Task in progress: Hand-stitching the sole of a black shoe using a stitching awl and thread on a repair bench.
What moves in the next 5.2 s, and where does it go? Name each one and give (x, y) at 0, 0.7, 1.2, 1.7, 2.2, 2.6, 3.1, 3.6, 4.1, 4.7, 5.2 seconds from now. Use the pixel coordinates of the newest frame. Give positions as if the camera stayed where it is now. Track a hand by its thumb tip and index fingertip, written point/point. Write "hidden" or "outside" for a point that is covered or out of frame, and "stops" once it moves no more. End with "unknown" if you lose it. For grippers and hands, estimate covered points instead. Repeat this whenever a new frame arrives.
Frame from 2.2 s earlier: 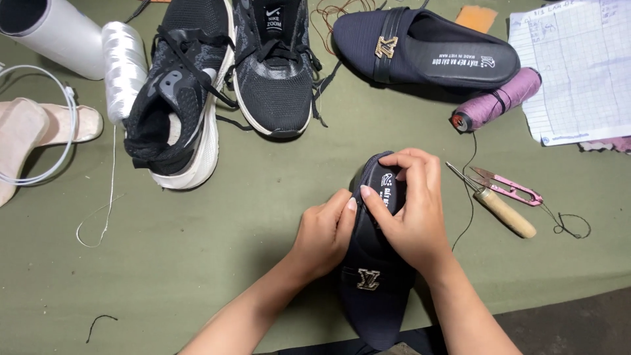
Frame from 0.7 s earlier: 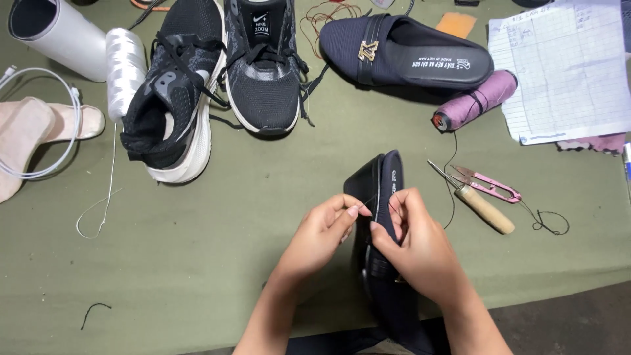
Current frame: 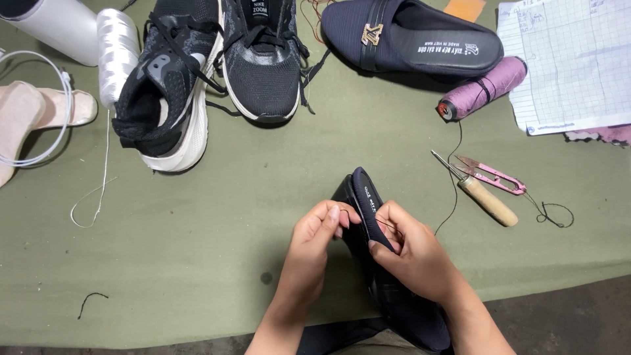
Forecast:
black wedge mule shoe with gold buckle: (388, 260) (392, 261) (394, 257) (356, 257) (364, 254) (373, 240) (363, 246) (377, 244) (382, 243) (384, 242) (379, 240)
length of black stitching thread: (380, 221) (385, 216) (387, 217) (372, 227) (357, 238) (344, 247) hidden hidden hidden hidden hidden
left hand: (337, 209)/(346, 228) (325, 208)/(345, 202) (358, 222)/(354, 200) (330, 238)/(327, 245) (338, 220)/(329, 242) (331, 199)/(329, 223) (332, 211)/(320, 232) (349, 202)/(346, 221) (349, 195)/(357, 216) (349, 192)/(354, 219) (348, 202)/(343, 223)
right hand: (373, 243)/(387, 241) (371, 236)/(383, 235) (372, 238)/(387, 237) (340, 264)/(354, 259) (337, 262)/(350, 258) (339, 239)/(345, 238) (358, 214)/(366, 199) (367, 205)/(382, 182) (374, 207)/(385, 178) (385, 201)/(385, 177) (372, 243)/(384, 231)

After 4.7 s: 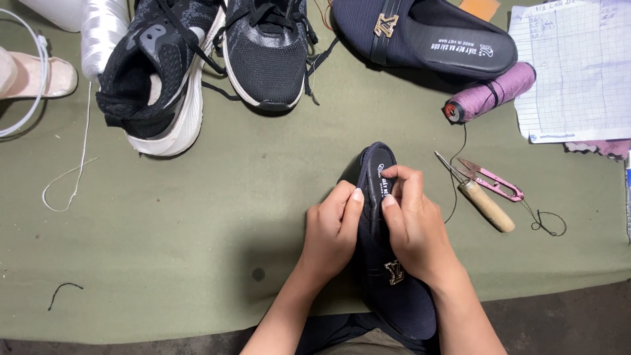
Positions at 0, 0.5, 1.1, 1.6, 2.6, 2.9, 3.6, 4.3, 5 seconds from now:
black wedge mule shoe with gold buckle: (385, 243) (379, 240) (361, 241) (375, 236) (381, 223) (380, 225) (380, 232) stops
length of black stitching thread: hidden hidden (399, 170) (416, 165) (354, 170) (357, 172) (359, 177) (396, 170) (397, 176)
left hand: (352, 189)/(355, 217) (351, 199)/(345, 220) (332, 183)/(336, 207) (344, 194)/(351, 210) (345, 161)/(361, 184) (346, 159)/(362, 181) (348, 163)/(356, 189) (358, 137)/(372, 163) (363, 132)/(371, 164)
right hand: (387, 200)/(389, 175) (370, 242)/(383, 230) (407, 176)/(394, 187) (428, 171)/(401, 169) (357, 198)/(387, 160) (373, 191)/(390, 167) (372, 189)/(393, 169) (406, 172)/(403, 153) (400, 183)/(398, 176)

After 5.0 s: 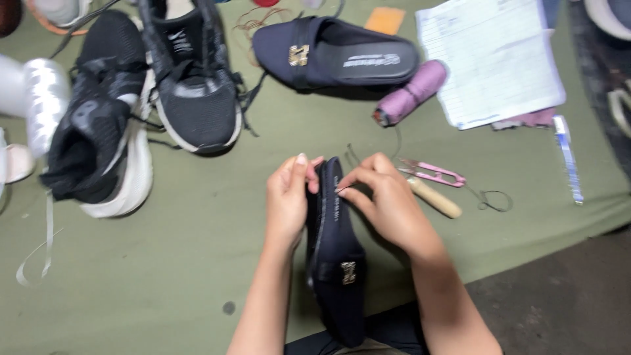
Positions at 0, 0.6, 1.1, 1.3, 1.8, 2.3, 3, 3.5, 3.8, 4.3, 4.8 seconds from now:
black wedge mule shoe with gold buckle: (335, 248) (331, 249) (333, 253) (328, 256) (272, 256) (262, 265) (265, 259) (260, 260) (260, 266) (264, 265) (266, 257)
length of black stitching thread: (343, 187) (364, 178) (291, 172) (291, 172) (277, 181) (284, 182) (312, 185) hidden hidden hidden (346, 198)
left hand: (300, 155)/(314, 183) (276, 140)/(290, 157) (343, 258)/(311, 228) (344, 250)/(320, 223) (290, 253)/(301, 237) (285, 238)/(289, 242) (284, 232)/(293, 234) (298, 233)/(302, 239) (294, 235)/(299, 240) (297, 229)/(302, 241) (288, 232)/(284, 229)
right hand: (344, 194)/(341, 188) (404, 157)/(392, 173) (343, 169)/(343, 163) (309, 209)/(321, 185) (294, 187)/(299, 185) (308, 208)/(320, 216) (350, 198)/(356, 213) (273, 208)/(287, 223) (263, 227)/(278, 233) (269, 218)/(287, 224) (359, 148)/(358, 118)

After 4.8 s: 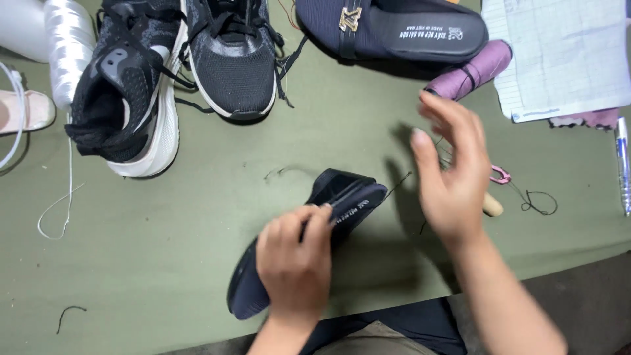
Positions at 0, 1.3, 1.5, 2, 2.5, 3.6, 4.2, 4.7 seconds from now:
black wedge mule shoe with gold buckle: (304, 239) (301, 211) (308, 210) (319, 193) (316, 187) (318, 195) (321, 194) (285, 188)
left hand: (329, 215)/(324, 210) (294, 166)/(293, 172) (285, 164)/(294, 176) (297, 161)/(304, 166) (311, 143)/(316, 151) (324, 150)/(326, 158) (337, 210)/(308, 174) (251, 206)/(253, 193)
right hand: (421, 132)/(424, 99) (312, 159)/(325, 115) (317, 168)/(338, 135) (345, 157)/(358, 117) (356, 160)/(347, 145) (356, 168)/(359, 154) (359, 185)/(384, 155) (314, 184)/(329, 116)

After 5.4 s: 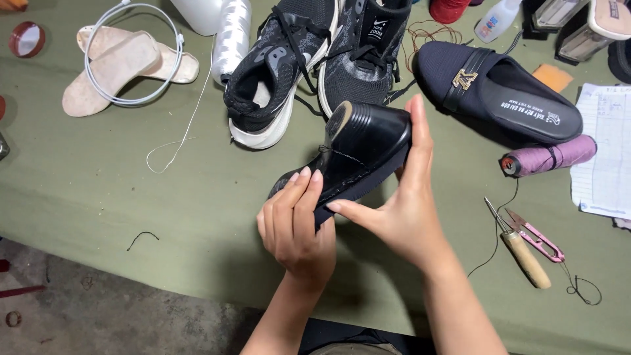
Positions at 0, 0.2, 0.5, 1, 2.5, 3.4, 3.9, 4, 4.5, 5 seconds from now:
black wedge mule shoe with gold buckle: (340, 170) (344, 173) (348, 192) (372, 214) (376, 228) (399, 226) (398, 226) (398, 225) (397, 233) (404, 240)
length of black stitching thread: (342, 155) (342, 155) (342, 155) (391, 223) (405, 215) (428, 202) (431, 200) (429, 199) (421, 197) (446, 241)
left hand: (306, 184)/(318, 178) (314, 183)/(321, 179) (324, 197)/(332, 186) (375, 225)/(371, 170) (415, 178)/(408, 195) (427, 168)/(426, 190) (427, 159)/(423, 186) (426, 158)/(420, 183) (415, 154)/(413, 178) (366, 166)/(374, 169)
right hand: (332, 205)/(417, 107) (359, 171)/(417, 105) (419, 181)/(439, 142) (396, 218)/(385, 225) (412, 216)/(399, 227) (425, 217)/(417, 225) (394, 215)/(425, 217) (394, 215)/(424, 216) (394, 209)/(424, 213) (463, 288)/(466, 277)

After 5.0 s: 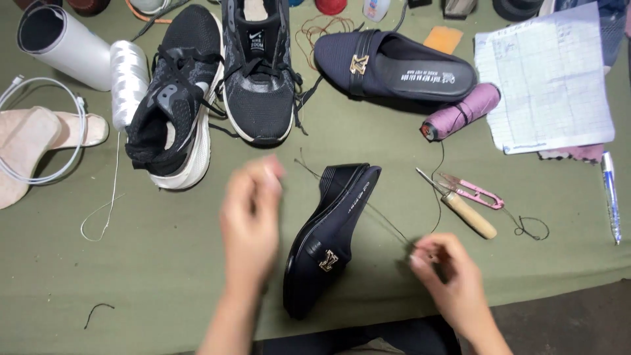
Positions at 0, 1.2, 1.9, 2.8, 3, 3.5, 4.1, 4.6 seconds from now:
black wedge mule shoe with gold buckle: (327, 237) (352, 226) (353, 222) (352, 226) (353, 225) (350, 232) (305, 244) (334, 225)
wooden-handled stitching awl: (461, 208) (458, 199) (464, 203) (485, 201) (480, 200) (486, 216) (391, 229) (381, 239)
length of black stitching thread: (386, 221) (399, 228) stops
left hand: (267, 178)/(282, 177) (354, 227)/(339, 202) (351, 223)/(337, 200) (349, 227)/(333, 203) (348, 227)/(332, 203) (343, 231)/(330, 208) (328, 227)/(327, 203) (327, 201)/(334, 186)
right hand: (415, 260)/(417, 248) (450, 206)/(467, 201) (455, 206)/(470, 200) (471, 201)/(494, 195) (459, 204)/(484, 197) (466, 214)/(472, 208) (375, 232)/(388, 221) (361, 239)/(363, 234)

